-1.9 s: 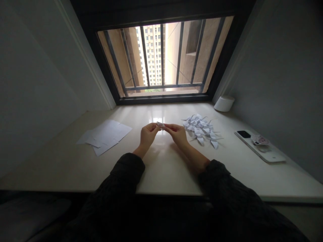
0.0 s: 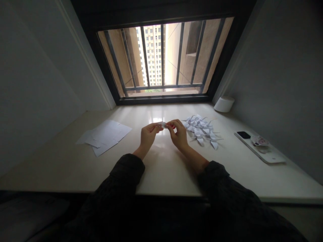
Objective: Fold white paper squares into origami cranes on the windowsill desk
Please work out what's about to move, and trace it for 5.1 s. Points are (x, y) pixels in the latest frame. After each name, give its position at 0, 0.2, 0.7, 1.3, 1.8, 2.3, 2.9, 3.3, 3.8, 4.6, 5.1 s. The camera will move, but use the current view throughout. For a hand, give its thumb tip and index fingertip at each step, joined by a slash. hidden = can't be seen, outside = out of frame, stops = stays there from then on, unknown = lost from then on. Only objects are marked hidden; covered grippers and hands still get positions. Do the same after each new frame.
left hand: (162, 125)/(162, 124) (161, 125)/(162, 124) (164, 129)/(164, 124) (162, 128)/(163, 124) (161, 127)/(162, 124) (162, 129)/(162, 125) (162, 127)/(160, 125) (162, 126)/(157, 118) (161, 126)/(159, 122) (166, 132)/(165, 132) (168, 133)/(168, 133)

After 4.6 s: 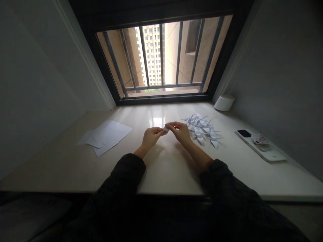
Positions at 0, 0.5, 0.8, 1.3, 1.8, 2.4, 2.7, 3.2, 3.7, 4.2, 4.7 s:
white origami paper crane: (166, 129) (165, 128) (163, 126) (164, 128) (164, 128) (164, 128) (164, 126) (163, 126) (161, 124) stops
left hand: (167, 132)/(166, 131) (168, 132)/(168, 132) (166, 129)/(167, 131) (168, 131)/(168, 133) (167, 132)/(167, 134) (166, 132)/(166, 133) (167, 130)/(167, 131) (167, 129)/(166, 130) (164, 127)/(164, 129) stops

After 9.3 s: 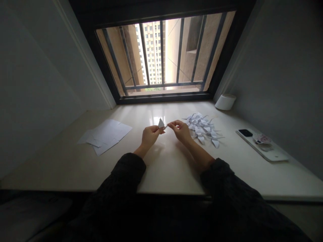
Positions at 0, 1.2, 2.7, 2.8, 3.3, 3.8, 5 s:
left hand: (165, 128)/(164, 130) (166, 131)/(165, 131) (158, 124)/(158, 123) (158, 123)/(158, 123) (161, 125)/(161, 124) (158, 125)/(158, 124) (151, 120)/(150, 120)
right hand: (168, 124)/(168, 126) (164, 127)/(164, 128) (162, 129)/(163, 130) (163, 129)/(163, 129) (162, 129)/(162, 128) (162, 128)/(163, 130) (163, 128)/(164, 130)

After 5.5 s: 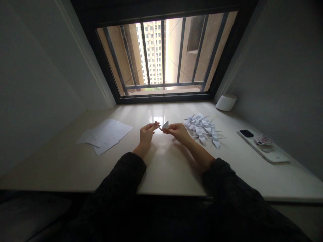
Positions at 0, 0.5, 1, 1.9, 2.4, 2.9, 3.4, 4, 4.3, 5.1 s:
left hand: (158, 122)/(159, 124) (162, 124)/(163, 124) (162, 124)/(161, 125) (168, 129)/(165, 124) (164, 126)/(165, 126) (164, 124)/(163, 132) (164, 123)/(165, 131) (161, 122)/(163, 131) (160, 121)/(162, 132) (162, 122)/(166, 131)
right hand: (162, 130)/(164, 132) (165, 125)/(165, 129) (168, 122)/(166, 122) (166, 125)/(166, 127) (167, 123)/(168, 128) (166, 124)/(166, 128) (167, 122)/(168, 131) (170, 121)/(169, 131) (171, 121)/(169, 131) (170, 119)/(171, 128)

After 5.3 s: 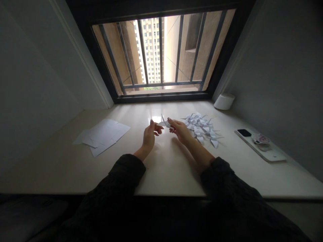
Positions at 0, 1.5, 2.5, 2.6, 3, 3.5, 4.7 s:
left hand: (152, 120)/(162, 129) (164, 125)/(162, 126) (166, 127)/(164, 128) (167, 127)/(164, 128) (167, 127)/(164, 128) (160, 123)/(158, 124) (161, 128)/(161, 123)
right hand: (168, 119)/(170, 127) (168, 125)/(164, 123) (171, 124)/(167, 126) (171, 124)/(168, 128) (171, 125)/(172, 131) (166, 127)/(166, 132) (162, 128)/(166, 136)

